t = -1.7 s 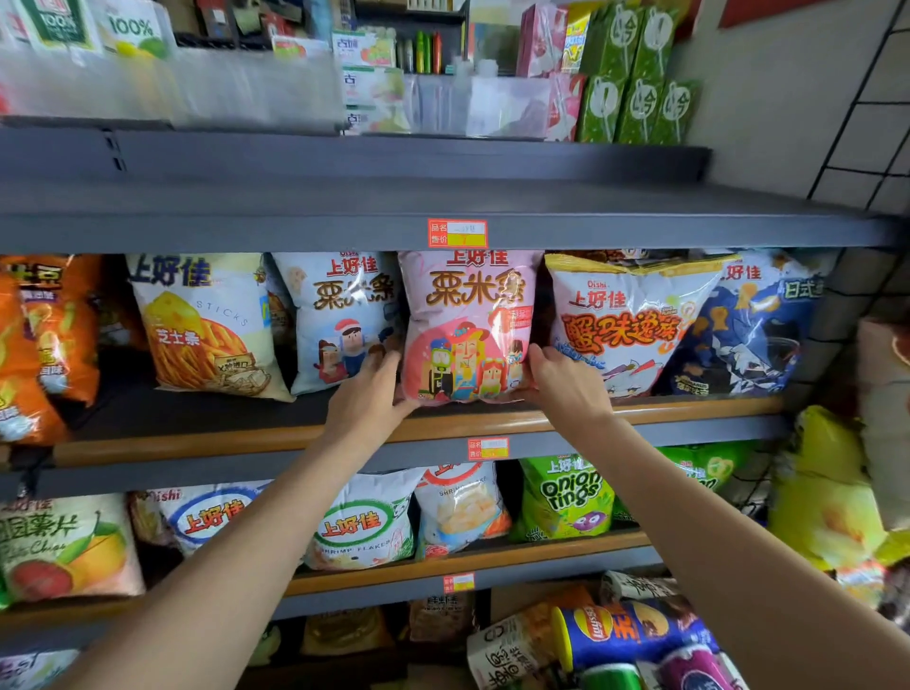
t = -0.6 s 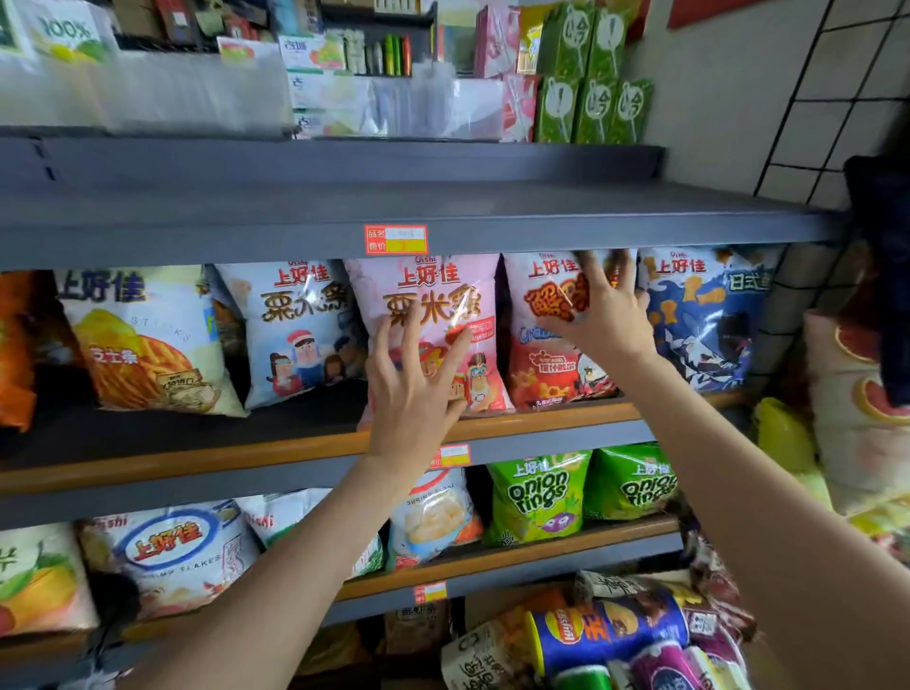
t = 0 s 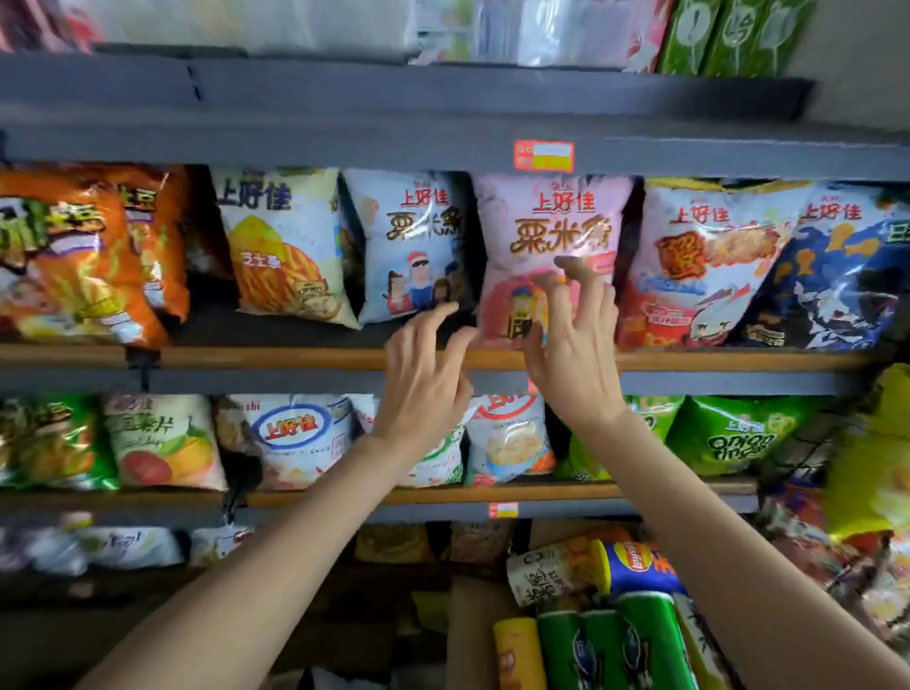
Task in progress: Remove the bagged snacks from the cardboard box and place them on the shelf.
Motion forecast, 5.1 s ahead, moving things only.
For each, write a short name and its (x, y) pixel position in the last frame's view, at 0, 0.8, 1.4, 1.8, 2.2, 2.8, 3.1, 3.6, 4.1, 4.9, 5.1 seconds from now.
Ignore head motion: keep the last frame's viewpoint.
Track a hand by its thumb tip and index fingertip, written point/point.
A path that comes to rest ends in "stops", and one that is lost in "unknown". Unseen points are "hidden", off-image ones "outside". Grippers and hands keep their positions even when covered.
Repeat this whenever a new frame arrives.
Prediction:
left hand: (454, 373)/(469, 332) outside outside outside/(12, 579) outside outside outside outside outside outside outside
right hand: (543, 325)/(541, 278) outside outside (16, 536)/(23, 546) outside outside outside outside outside outside outside/(9, 347)

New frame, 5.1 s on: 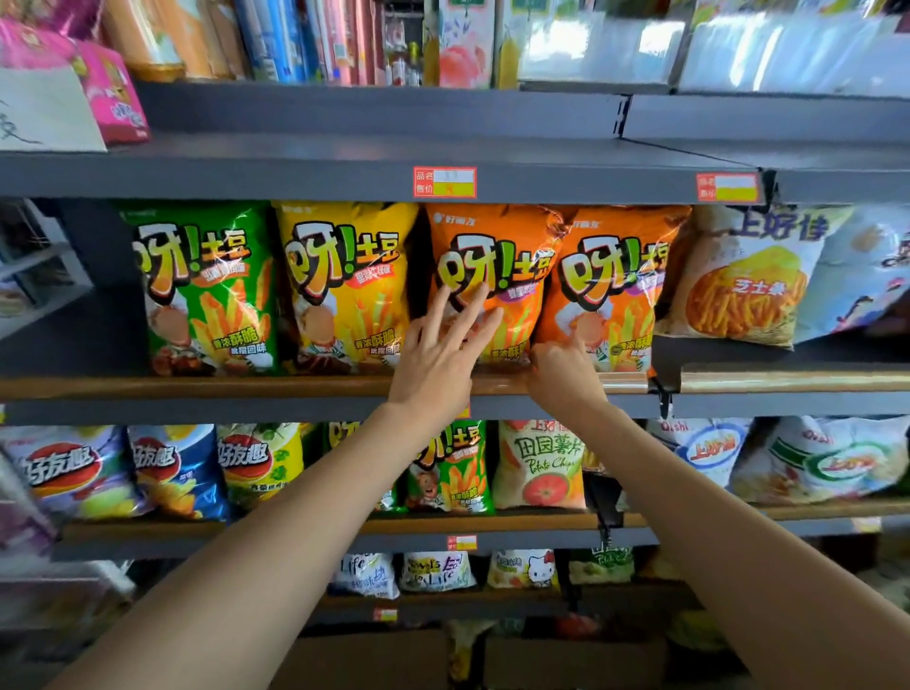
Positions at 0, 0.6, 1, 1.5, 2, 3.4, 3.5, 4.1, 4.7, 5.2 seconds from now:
orange potato stick bag: (492, 282) hidden hidden hidden hidden (474, 289) stops
cream cheese stick snack bag: outside outside outside outside (629, 673) (848, 291) (841, 284) (823, 286) hidden hidden
left hand: (455, 359)/(497, 296) (502, 598)/(508, 559) outside/(519, 687) outside (585, 650)/(573, 626) (812, 329)/(736, 267) (804, 323)/(730, 256) (785, 323)/(724, 268) (633, 613)/(616, 571) outside/(619, 680)
right hand: (544, 366)/(542, 368) (591, 585)/(581, 570) outside outside (658, 621)/(654, 609) (842, 309)/(819, 274) (828, 309)/(812, 271) (817, 320)/(810, 275) (727, 599)/(711, 577) outside

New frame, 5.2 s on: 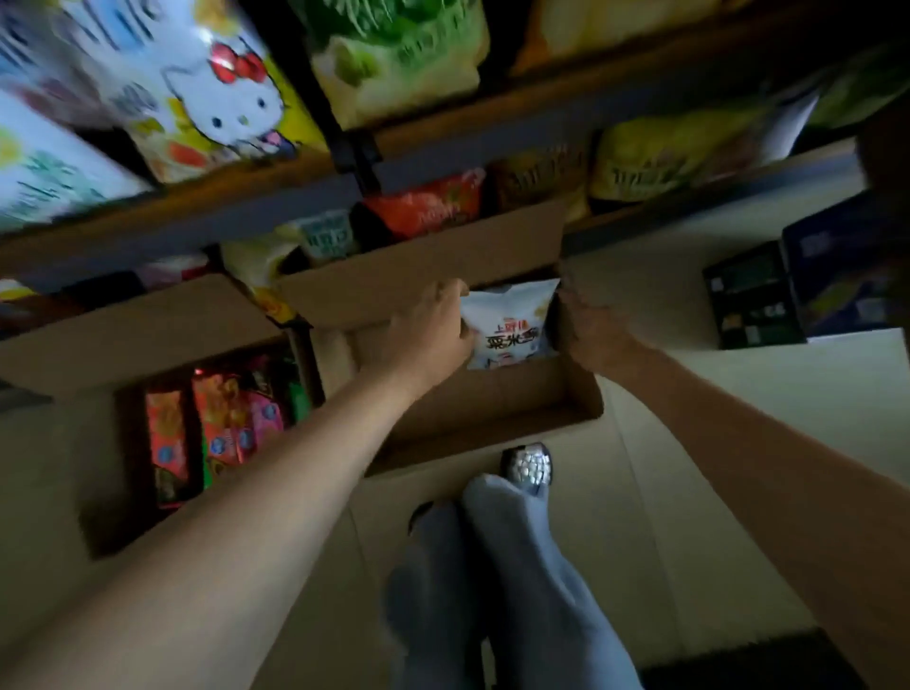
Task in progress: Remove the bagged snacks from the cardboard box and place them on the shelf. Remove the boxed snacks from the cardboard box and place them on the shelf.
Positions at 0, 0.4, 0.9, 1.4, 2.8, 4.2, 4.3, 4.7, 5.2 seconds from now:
left hand: (469, 319)/(465, 282) (473, 329)/(473, 307) (457, 291)/(432, 218) unknown
right hand: (562, 327)/(564, 292) (520, 288)/(530, 264) (537, 222)/(542, 205) unknown

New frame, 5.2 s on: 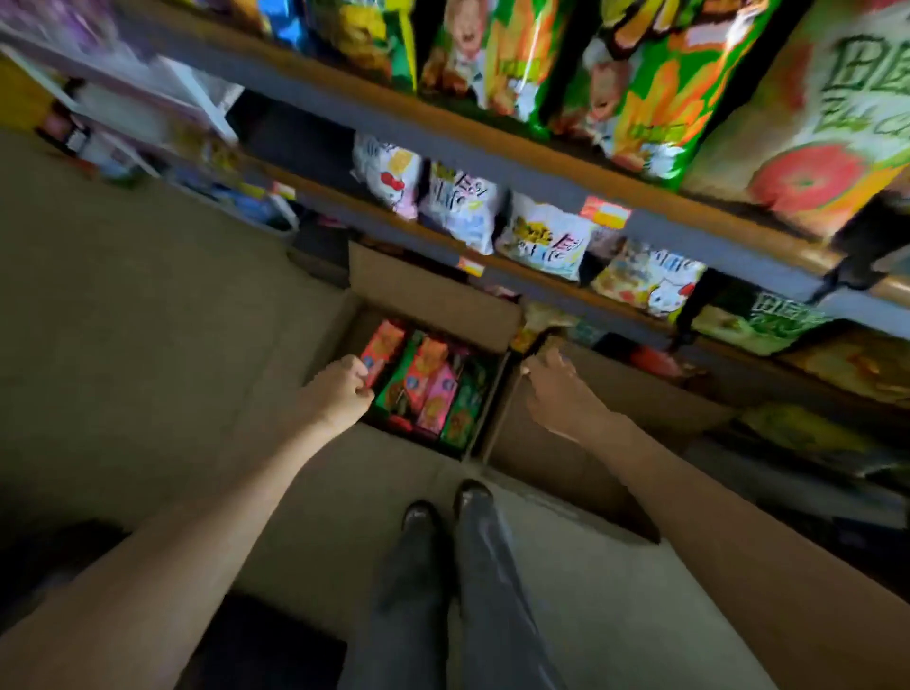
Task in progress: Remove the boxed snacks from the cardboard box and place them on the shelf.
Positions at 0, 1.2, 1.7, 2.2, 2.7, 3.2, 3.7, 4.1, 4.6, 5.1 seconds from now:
red chip pack: (424, 374) (401, 377) (14, 118) hidden hidden outside hidden hidden hidden hidden
green chip pack: (400, 373) (400, 373) (400, 373) (400, 373) (400, 373) (400, 373) (400, 373) (400, 373) (413, 370) (346, 345)
right hand: (528, 389)/(521, 360) (409, 376)/(391, 371) (77, 115)/outside unknown

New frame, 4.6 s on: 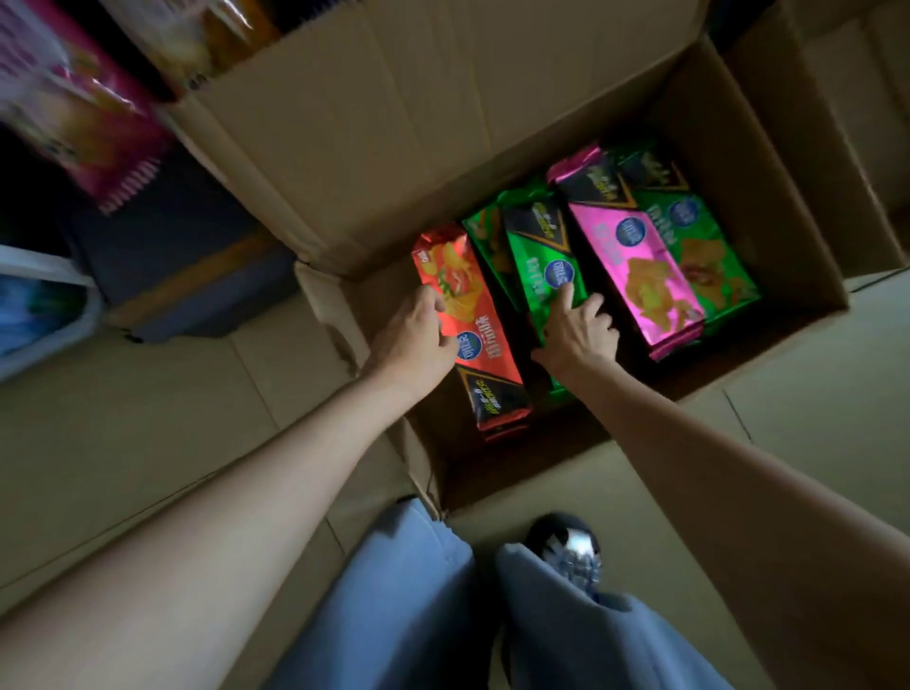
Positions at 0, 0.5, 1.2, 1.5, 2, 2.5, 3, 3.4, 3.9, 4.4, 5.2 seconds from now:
red chip pack: (471, 327) (471, 327) (471, 327) (471, 327) (471, 327) (471, 327) (471, 327) (459, 313) (421, 313) (410, 315) hidden
red chip pack: hidden hidden hidden hidden hidden hidden hidden hidden (474, 339) (572, 329) hidden

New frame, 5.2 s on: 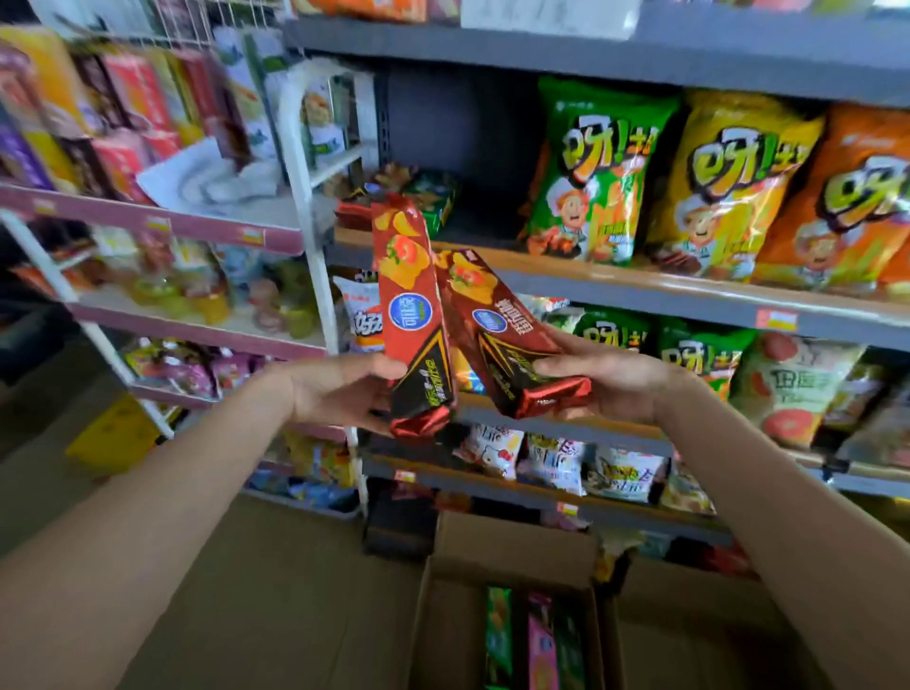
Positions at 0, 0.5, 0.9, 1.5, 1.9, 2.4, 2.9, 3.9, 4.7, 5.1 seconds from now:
red chip pack: (412, 320) (340, 174) (367, 165) (346, 173) (346, 173) hidden hidden hidden hidden hidden
red chip pack: (500, 334) (457, 156) (418, 133) (363, 133) stops
pink chip pack: (542, 643) (542, 643) (542, 643) (542, 643) (542, 643) (542, 643) (542, 643) (478, 620) (465, 630) hidden
green chip pack: (499, 636) (499, 636) (499, 636) (499, 636) (499, 636) (499, 636) (499, 636) (503, 624) (516, 648) (573, 470)
left hand: (404, 395)/(428, 386) (378, 160)/(357, 182) (382, 140)/(348, 151) (365, 179)/(348, 156) (351, 218)/(345, 202) (537, 488)/(537, 468) (525, 610)/(521, 595) (480, 631)/(475, 633) (466, 635)/(460, 644) unknown
right hand: (525, 377)/(508, 327) (468, 181)/(465, 166) (433, 151)/(427, 144) (350, 125)/(394, 118) (400, 153)/(421, 162) (604, 477)/(603, 483) (561, 642)/(582, 649) (496, 622)/(496, 636) (514, 642)/(533, 617) (595, 455)/(598, 436)

